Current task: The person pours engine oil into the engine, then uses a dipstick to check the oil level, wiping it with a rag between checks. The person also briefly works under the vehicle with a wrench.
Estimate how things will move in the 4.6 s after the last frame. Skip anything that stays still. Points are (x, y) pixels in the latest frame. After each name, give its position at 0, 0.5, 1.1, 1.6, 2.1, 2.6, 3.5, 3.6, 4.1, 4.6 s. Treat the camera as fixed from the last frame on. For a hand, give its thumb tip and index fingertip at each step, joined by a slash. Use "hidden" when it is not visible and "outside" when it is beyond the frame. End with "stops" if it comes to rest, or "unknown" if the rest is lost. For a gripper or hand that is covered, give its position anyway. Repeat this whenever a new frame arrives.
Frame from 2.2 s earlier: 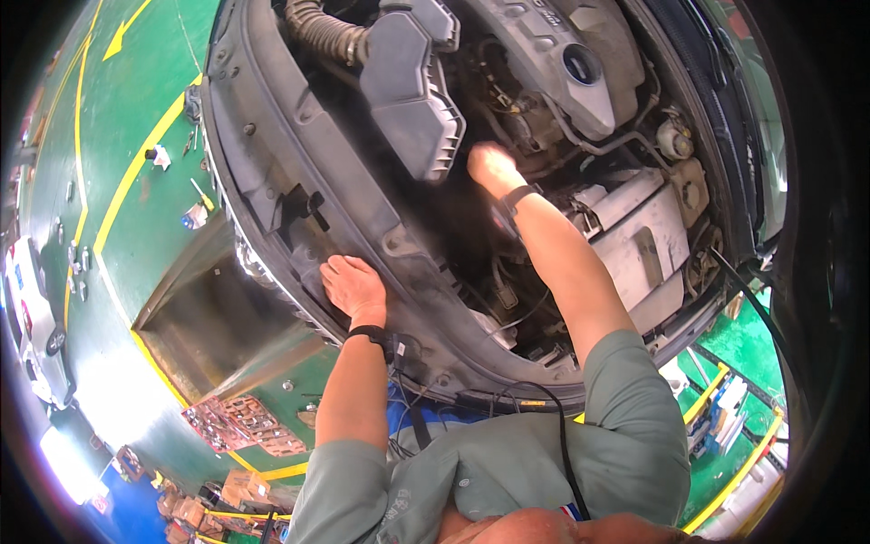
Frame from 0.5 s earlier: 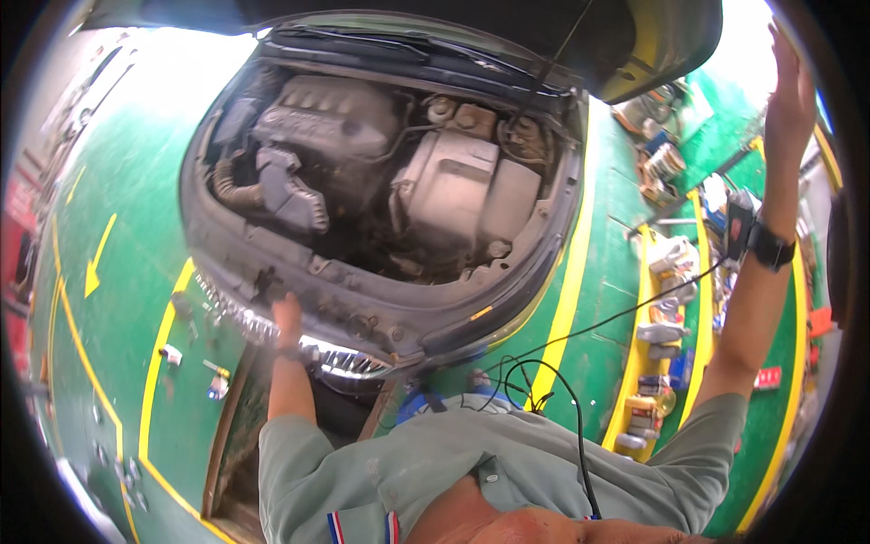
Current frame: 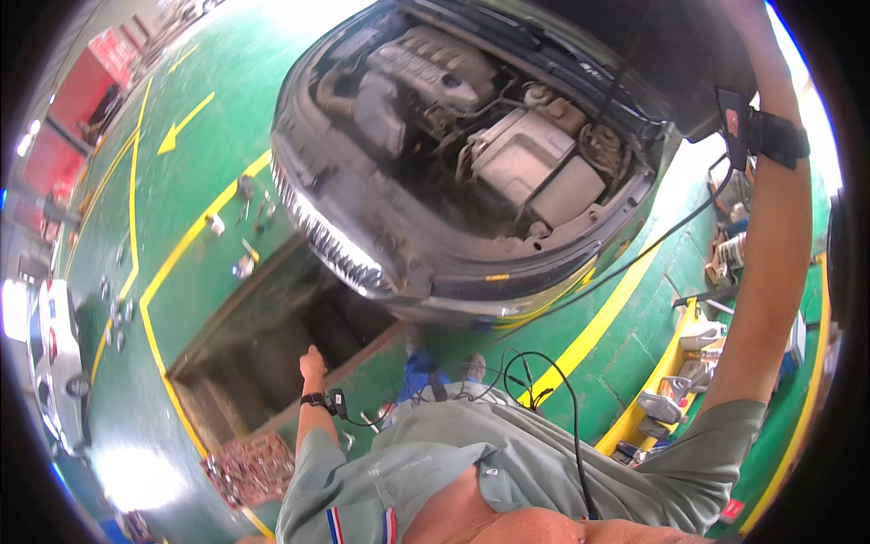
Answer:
grey-brown car hood: (644, 46) (616, 37) (467, 137) (413, 160) stops
left hand: (311, 344)/(318, 355) (355, 454)/(344, 448) (325, 426)/(337, 434) (364, 491)/(373, 491) outside/(504, 540) outside outside outside outside outside

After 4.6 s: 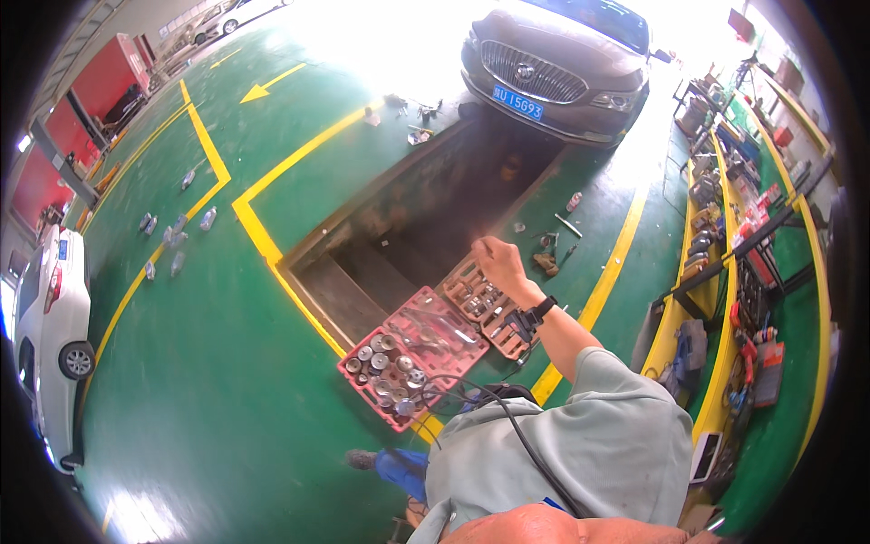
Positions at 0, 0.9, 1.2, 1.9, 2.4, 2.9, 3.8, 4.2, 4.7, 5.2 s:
left hand: (385, 522)/(395, 522) (234, 471)/(239, 475) (214, 469)/(211, 470) (171, 296)/(170, 299) (213, 252)/(214, 256) (250, 222)/(250, 224) (308, 223)/(308, 230) (362, 192)/(361, 195) (395, 168)/(395, 168) (428, 179)/(428, 177)
right hand: (479, 241)/(478, 243) (318, 289)/(322, 290) (277, 245)/(282, 250) (315, 347)/(323, 350) (352, 329)/(357, 333) (366, 325)/(371, 329) (453, 238)/(457, 241) (468, 243)/(472, 246) (488, 217)/(492, 219) (495, 187)/(496, 188)

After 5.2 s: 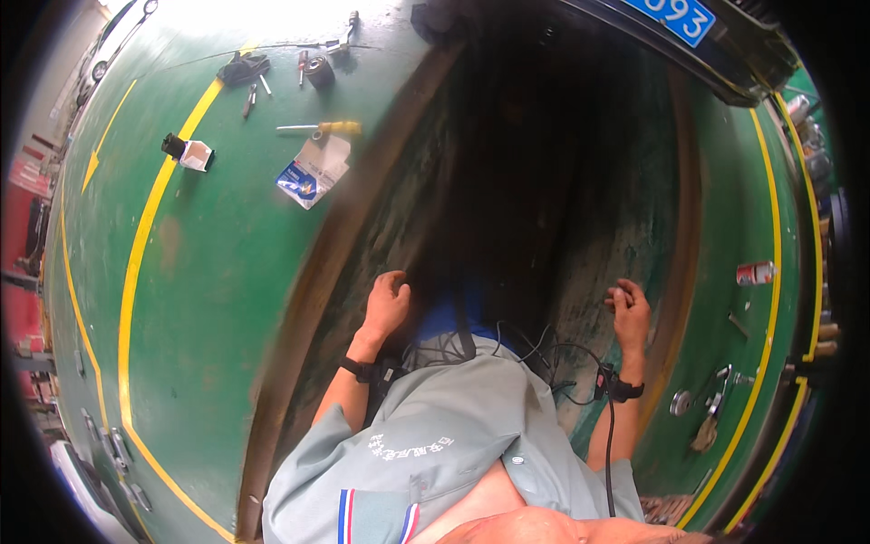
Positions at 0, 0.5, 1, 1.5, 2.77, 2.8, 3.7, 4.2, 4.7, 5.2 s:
ratchet wrench with socket: (344, 37) (344, 37) (328, 39) (355, 14) (536, 128) (534, 128) (528, 81) (514, 44) outside outside
left hand: (403, 286)/(400, 273) (404, 244)/(400, 235) (406, 274)/(401, 268) (437, 245)/(427, 243) (526, 114)/(530, 119) (525, 111)/(529, 116) (515, 63)/(519, 70) (516, 25)/(526, 37) (519, 44)/(521, 50) (528, 54)/(526, 61)
right hand: (620, 290)/(619, 282) (489, 109)/(487, 103) (333, 45)/(332, 35) (335, 10)/(341, 11) (534, 142)/(535, 132) (533, 144)/(533, 135) (531, 95)/(532, 100) (525, 54)/(525, 60) outside outside

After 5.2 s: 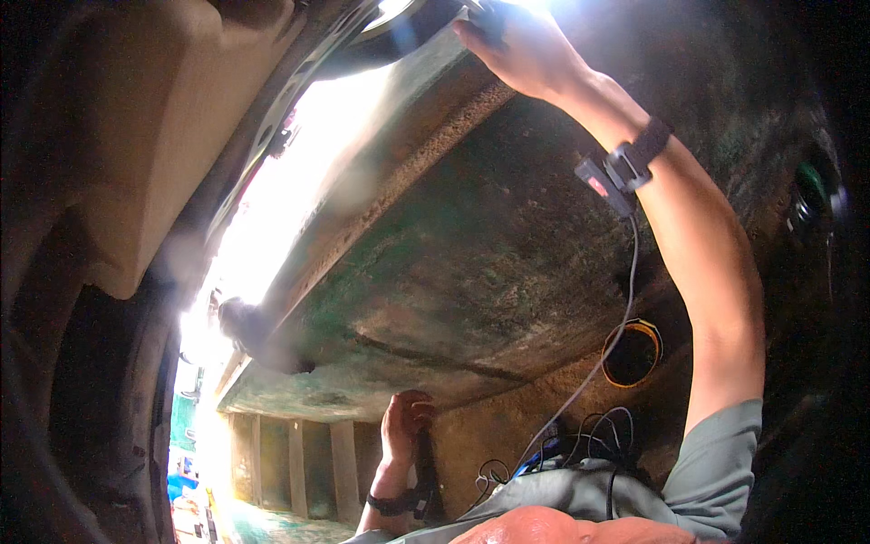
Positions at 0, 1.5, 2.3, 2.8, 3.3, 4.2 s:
ratchet wrench with socket: (476, 11) (456, 36) (519, 163) (547, 244) (420, 371) (268, 398)
left hand: (392, 395)/(421, 395) (451, 396)/(477, 395) (428, 390)/(454, 385) (424, 406)/(440, 405) (407, 453)/(411, 449) (330, 488)/(333, 486)
right hand: (464, 28)/(478, 34) (448, 54)/(464, 61) (444, 40)/(453, 56) (545, 210)/(552, 227) (435, 391)/(445, 395) (273, 406)/(280, 408)

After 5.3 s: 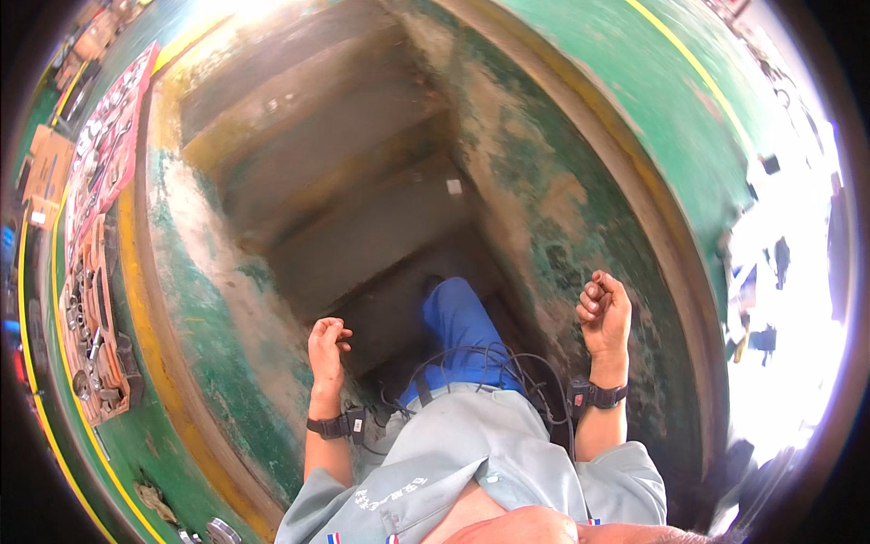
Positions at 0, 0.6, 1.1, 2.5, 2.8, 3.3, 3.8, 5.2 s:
left hand: (336, 322)/(341, 320) (212, 268)/(228, 264) (135, 136)/(145, 129) (153, 40)/(151, 52) outside outside outside outside
right hand: (608, 274)/(599, 277) (418, 67)/(412, 79) outside unknown

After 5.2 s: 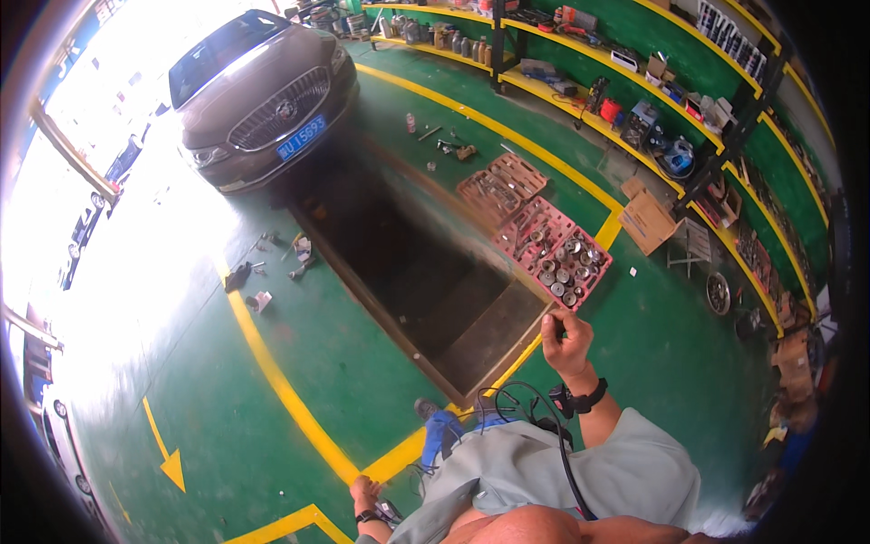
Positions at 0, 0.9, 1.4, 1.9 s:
left hand: (366, 474)/(369, 477) (398, 519)/(405, 518) (415, 537)/(420, 536) (392, 529)/(398, 528)
right hand: (546, 316)/(549, 318) (541, 331)/(540, 334) (476, 341)/(478, 345) (383, 378)/(388, 378)

